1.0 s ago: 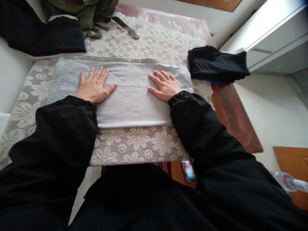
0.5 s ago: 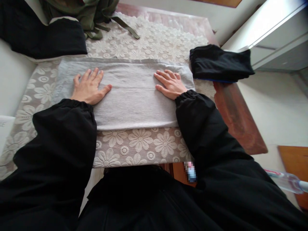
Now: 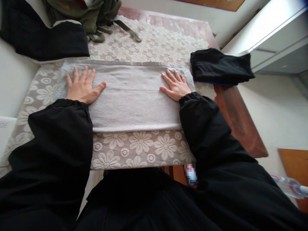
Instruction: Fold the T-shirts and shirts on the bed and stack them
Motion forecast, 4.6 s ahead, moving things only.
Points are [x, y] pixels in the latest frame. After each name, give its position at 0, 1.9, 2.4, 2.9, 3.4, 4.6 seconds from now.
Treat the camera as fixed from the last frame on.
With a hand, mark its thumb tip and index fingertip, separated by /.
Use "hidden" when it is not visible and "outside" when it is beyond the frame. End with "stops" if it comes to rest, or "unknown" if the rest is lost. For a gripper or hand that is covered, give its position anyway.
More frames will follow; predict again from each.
light grey T-shirt: [132, 96] [130, 96] [135, 85] [133, 81] [130, 76] [130, 76]
left hand: [106, 82]/[94, 70] [36, 137]/[36, 119] [15, 55]/[24, 58] [56, 58]/[59, 60] [128, 90]/[124, 75] [93, 78]/[91, 70]
right hand: [159, 88]/[161, 74] [208, 123]/[202, 121] [206, 71]/[203, 70] [188, 69]/[187, 69] [130, 89]/[128, 74] [162, 79]/[167, 70]

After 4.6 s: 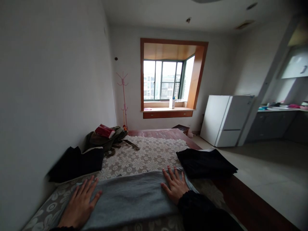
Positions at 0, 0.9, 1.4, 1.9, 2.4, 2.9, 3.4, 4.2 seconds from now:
left hand: [98, 193]/[99, 182] [103, 195]/[99, 179] [102, 195]/[101, 181] [103, 195]/[101, 181] [103, 195]/[101, 181] [103, 195]/[100, 181] [102, 196]/[102, 183] [82, 194]/[70, 191]

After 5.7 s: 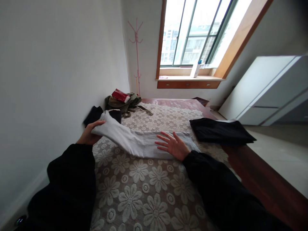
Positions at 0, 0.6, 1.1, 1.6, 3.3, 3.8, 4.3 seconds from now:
light grey T-shirt: [142, 144] [168, 139] [171, 144] [172, 141] [214, 104] [223, 123] [220, 127]
left hand: [108, 122]/[108, 121] [154, 137]/[156, 130] [154, 149]/[159, 142] [154, 150]/[158, 140] [154, 149]/[156, 141] stops
right hand: [172, 130]/[160, 133] [180, 135]/[179, 127] [186, 142]/[189, 139] [187, 144]/[188, 141] [232, 91]/[223, 94] [242, 115]/[243, 113] [243, 124]/[247, 116]

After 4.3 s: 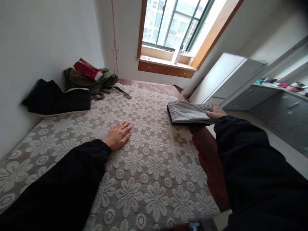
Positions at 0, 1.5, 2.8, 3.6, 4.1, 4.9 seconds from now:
light grey T-shirt: [191, 112] [198, 114] stops
black T-shirt with denim chest panel: [57, 100] [57, 100] [113, 125] [118, 121] [135, 123] [130, 104]
left hand: [130, 135]/[132, 127] [90, 116]/[90, 112] [91, 121]/[91, 116] [90, 128]/[89, 126] [93, 130]/[90, 125] [82, 98]/[70, 91]
right hand: [207, 109]/[211, 103] [142, 124]/[141, 119] [142, 125]/[141, 121] [88, 137]/[91, 130] [171, 112]/[169, 107] [163, 106]/[166, 97]

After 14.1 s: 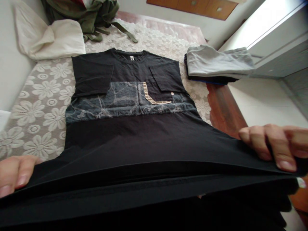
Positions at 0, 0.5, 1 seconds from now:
black T-shirt with denim chest panel: [135, 116] [135, 115] [138, 105]
right hand: [292, 149]/[273, 133] [299, 157]/[261, 134] [209, 100]/[194, 106]

